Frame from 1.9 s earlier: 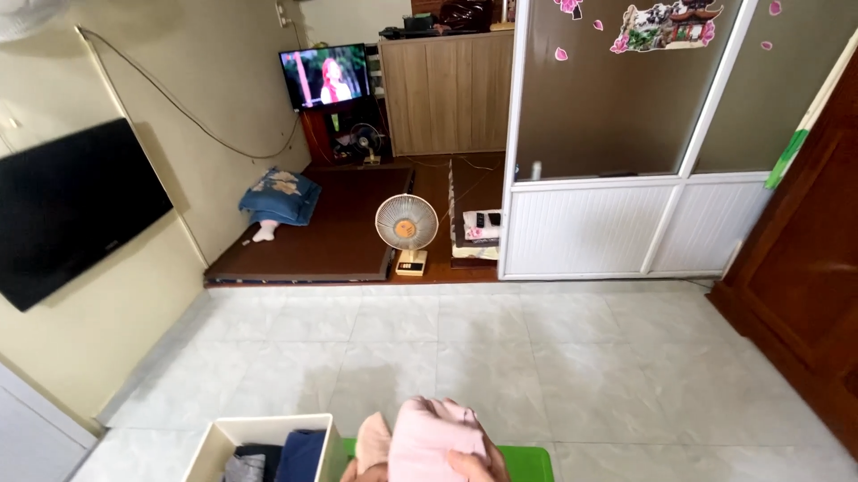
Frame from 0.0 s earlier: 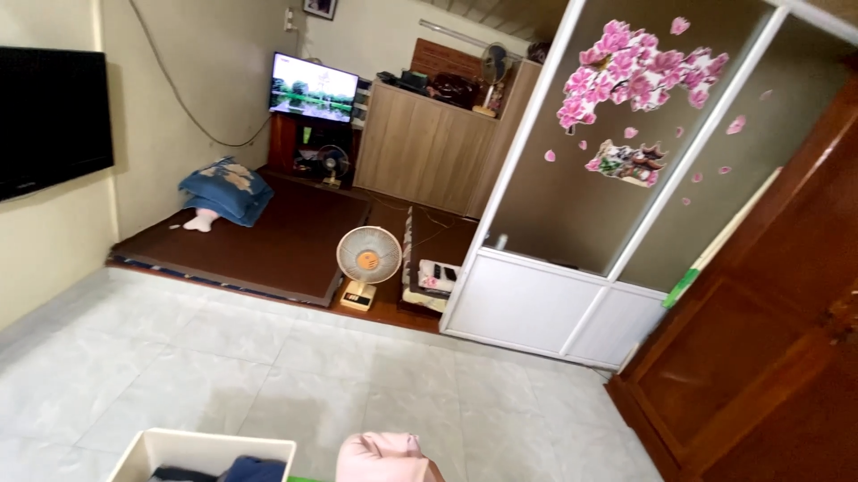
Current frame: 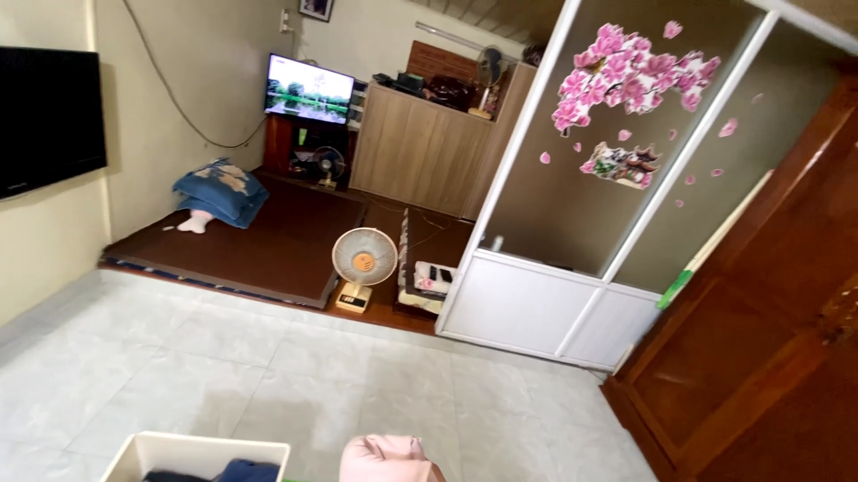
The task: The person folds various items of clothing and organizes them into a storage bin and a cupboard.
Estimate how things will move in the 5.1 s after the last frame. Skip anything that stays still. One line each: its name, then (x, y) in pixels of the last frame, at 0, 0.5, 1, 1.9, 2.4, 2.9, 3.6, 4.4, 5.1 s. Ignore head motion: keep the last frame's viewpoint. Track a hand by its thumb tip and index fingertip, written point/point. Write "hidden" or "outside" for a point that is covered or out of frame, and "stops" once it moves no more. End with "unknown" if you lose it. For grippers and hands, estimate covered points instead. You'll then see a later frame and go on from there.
beige bra: hidden hidden hidden outside outside outside outside outside (186, 455)

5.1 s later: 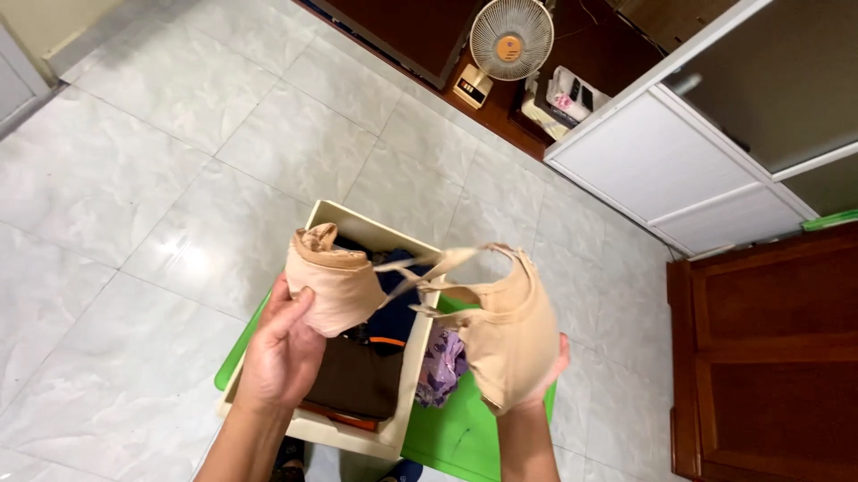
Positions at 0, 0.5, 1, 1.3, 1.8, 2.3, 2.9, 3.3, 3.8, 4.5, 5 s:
beige bra: (483, 328) (504, 382) (390, 314) (390, 335) (444, 286) (373, 357) (389, 345) (389, 330) (352, 345) (287, 345) (345, 362)
left hand: (312, 296)/(319, 254) (315, 285)/(303, 254) (313, 300)/(366, 284) (390, 314)/(373, 276) (364, 334)/(392, 336) (336, 309)/(349, 333) (377, 364)/(381, 322) (369, 334)/(355, 307) (359, 377)/(341, 346) (297, 367)/(270, 355) (347, 379)/(325, 355)
right hand: (550, 323)/(494, 255) (590, 363)/(509, 297) (442, 323)/(439, 287) (410, 353)/(419, 296) (458, 320)/(470, 293) (398, 387)/(396, 329) (411, 387)/(397, 336) (400, 362)/(391, 329) (375, 363)/(366, 338) (353, 377)/(358, 373) (377, 329)/(378, 308)

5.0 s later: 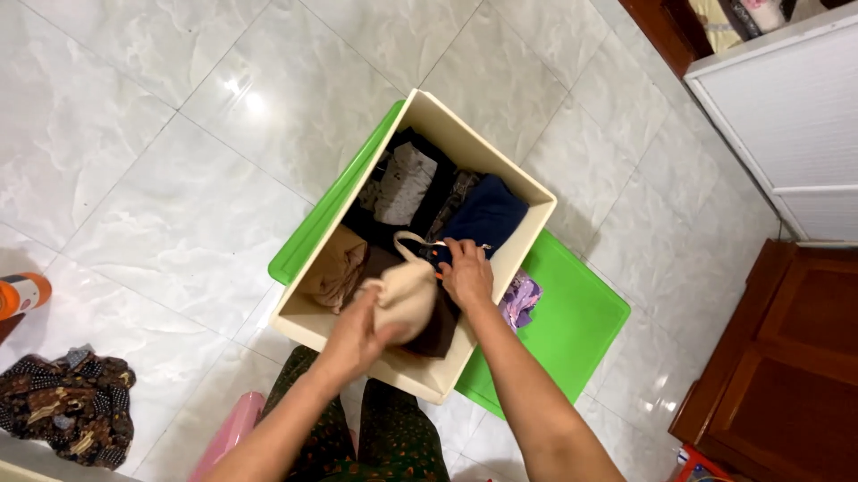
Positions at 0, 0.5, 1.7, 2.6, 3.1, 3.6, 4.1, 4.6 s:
beige bra: (405, 297) (377, 290) (341, 262) (317, 264) (317, 264) (317, 264) hidden hidden
purple patterned garment: (520, 301) (520, 301) (520, 301) (477, 296) (531, 341) (412, 289) (348, 261) (344, 261)
left hand: (409, 331)/(388, 294) (382, 296)/(350, 276) (340, 294)/(357, 266) (511, 337)/(522, 317) (512, 336)/(510, 320) (398, 296)/(396, 265) (398, 285)/(391, 244) (368, 278)/(377, 242)
right hand: (444, 265)/(449, 241) (389, 274)/(373, 270) (388, 275)/(399, 252) (498, 311)/(490, 308) (549, 355)/(542, 351) (445, 320)/(446, 291) (377, 296)/(374, 293) (384, 311)/(385, 300)

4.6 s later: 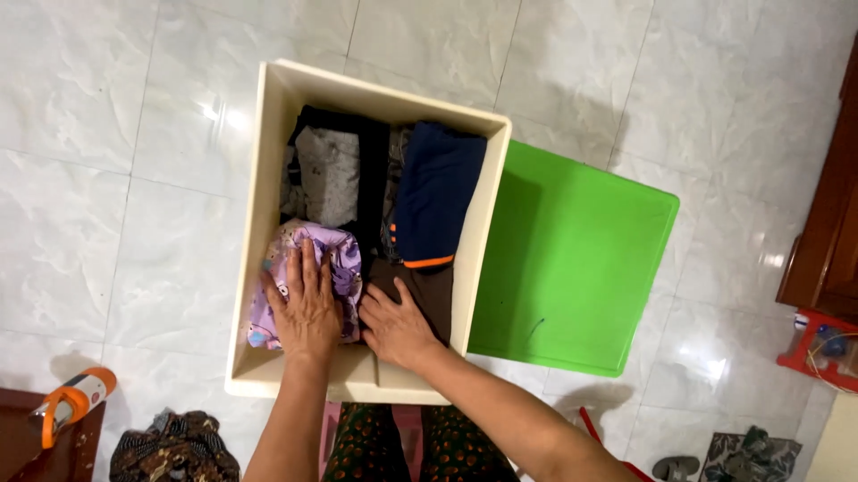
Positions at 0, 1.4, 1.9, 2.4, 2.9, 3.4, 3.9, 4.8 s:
left hand: (330, 299)/(325, 256) (362, 317)/(334, 262) (301, 321)/(337, 275) (352, 330)/(341, 296) (296, 324)/(320, 273) (325, 318)/(318, 270) (329, 316)/(329, 269) (343, 313)/(322, 267)
right hand: (361, 328)/(362, 312) (405, 377)/(406, 371) (408, 374)/(407, 367) (409, 374)/(412, 371) (408, 375)/(412, 372) (408, 372)/(411, 365) (408, 372)/(411, 367) (411, 372)/(422, 374)

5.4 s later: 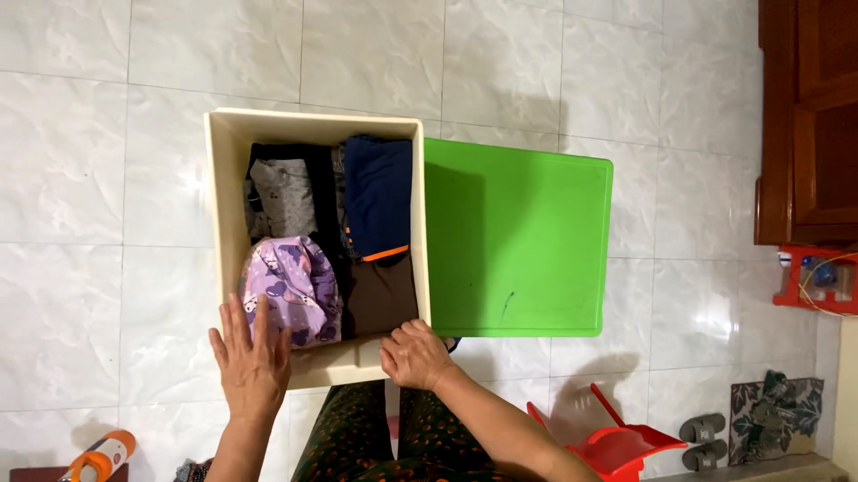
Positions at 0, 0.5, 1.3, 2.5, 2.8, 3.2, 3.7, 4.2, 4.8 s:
purple patterned garment: (291, 291) (291, 291) (269, 272) (408, 334) (546, 288) (490, 258) (490, 249) stops
left hand: (291, 333)/(264, 297) (318, 348)/(278, 299) (243, 306)/(230, 280) (345, 322)/(353, 313) (493, 284)/(489, 250) (417, 311)/(416, 294) (379, 354)/(378, 331) (380, 321)/(386, 301) (357, 327)/(342, 309)
right hand: (384, 347)/(390, 348) (383, 347)/(387, 343) (382, 348)/(395, 350) (459, 320)/(450, 272) (553, 290)/(547, 282) (496, 273)/(514, 245) (409, 240)/(426, 216) (410, 240)/(431, 222) (410, 248)/(430, 230)

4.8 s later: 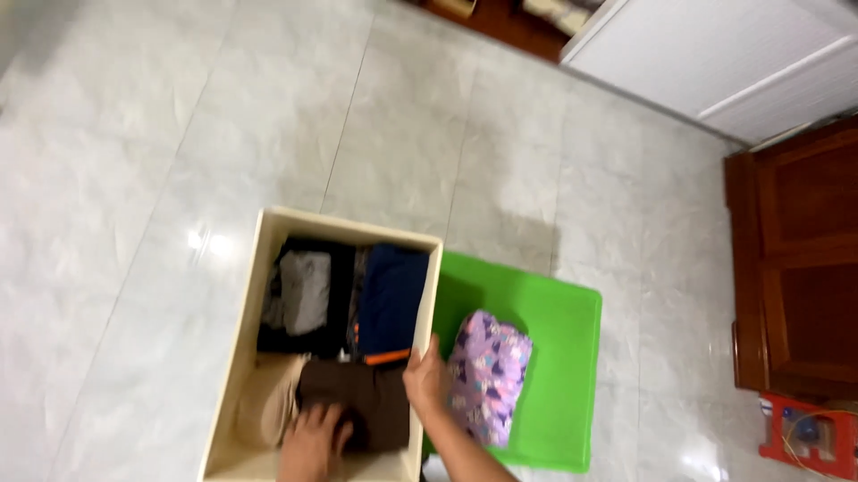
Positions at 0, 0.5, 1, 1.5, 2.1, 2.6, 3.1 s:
cream plastic storage bin: (328, 353) (335, 339) (341, 327) (339, 332) (335, 340) (335, 328) (314, 306)

